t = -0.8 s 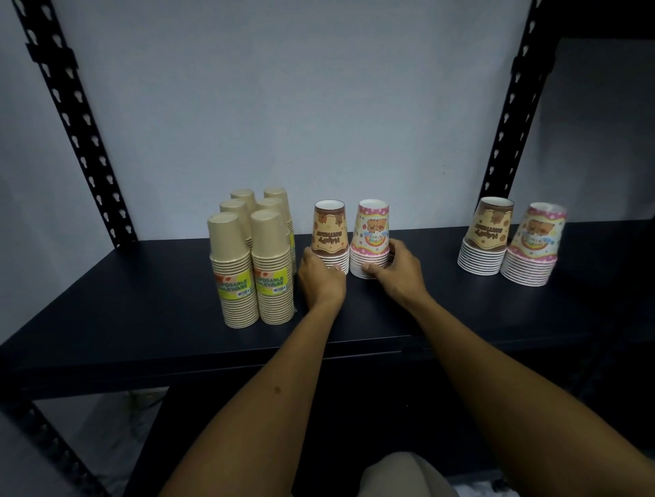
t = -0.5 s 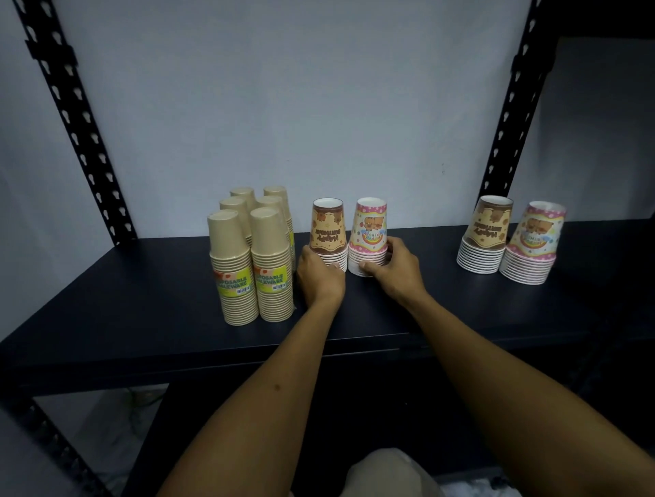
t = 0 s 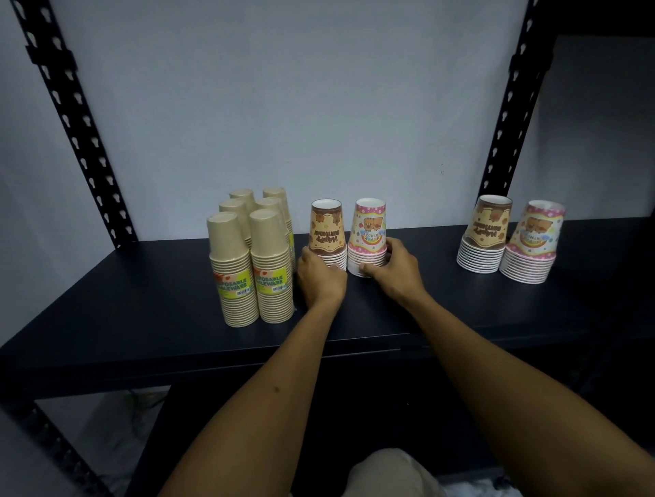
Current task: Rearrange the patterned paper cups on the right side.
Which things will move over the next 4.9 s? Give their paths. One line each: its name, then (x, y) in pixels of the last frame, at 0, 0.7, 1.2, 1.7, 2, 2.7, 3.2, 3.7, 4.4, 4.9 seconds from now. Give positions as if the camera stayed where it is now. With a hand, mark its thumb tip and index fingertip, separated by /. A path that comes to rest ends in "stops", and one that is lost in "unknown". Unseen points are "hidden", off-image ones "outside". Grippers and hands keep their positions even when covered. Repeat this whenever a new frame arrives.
brown patterned paper cup stack: (484, 235) (484, 235) (484, 235) (484, 235) (484, 235) (475, 242) (394, 259) (341, 258) (334, 258) (335, 258)
pink patterned paper cup stack: (532, 242) (532, 242) (532, 242) (532, 242) (532, 242) (526, 247) (443, 260) (387, 258) (380, 257) (380, 257)
left hand: (333, 268)/(309, 251) (338, 286)/(319, 274) (429, 301)/(410, 302) (475, 274)/(452, 260) (491, 259)/(457, 231) (476, 269)/(459, 243) (402, 290)/(379, 263) (346, 289)/(320, 268) stops
right hand: (360, 267)/(378, 241) (383, 282)/(393, 273) (453, 298)/(460, 301) (530, 290)/(556, 285) (519, 274)/(547, 254) (513, 275)/(535, 252) (433, 291)/(448, 262) (380, 288)/(394, 259) stops

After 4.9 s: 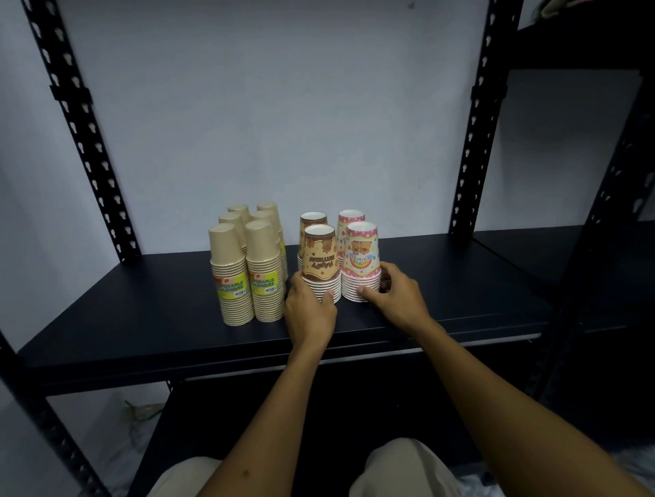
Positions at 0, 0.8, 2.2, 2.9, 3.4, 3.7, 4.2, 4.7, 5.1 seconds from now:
left hand: (328, 291)/(304, 274) (328, 291)/(304, 274) (203, 316)/(199, 313) (211, 302)/(203, 301) stops
right hand: (359, 288)/(373, 263) (359, 288)/(372, 263) (364, 296)/(375, 280) (374, 280)/(385, 264) (370, 256)/(365, 246) (367, 255)/(361, 246) (358, 270)/(369, 255) (355, 276)/(364, 256) (365, 249)/(386, 231)

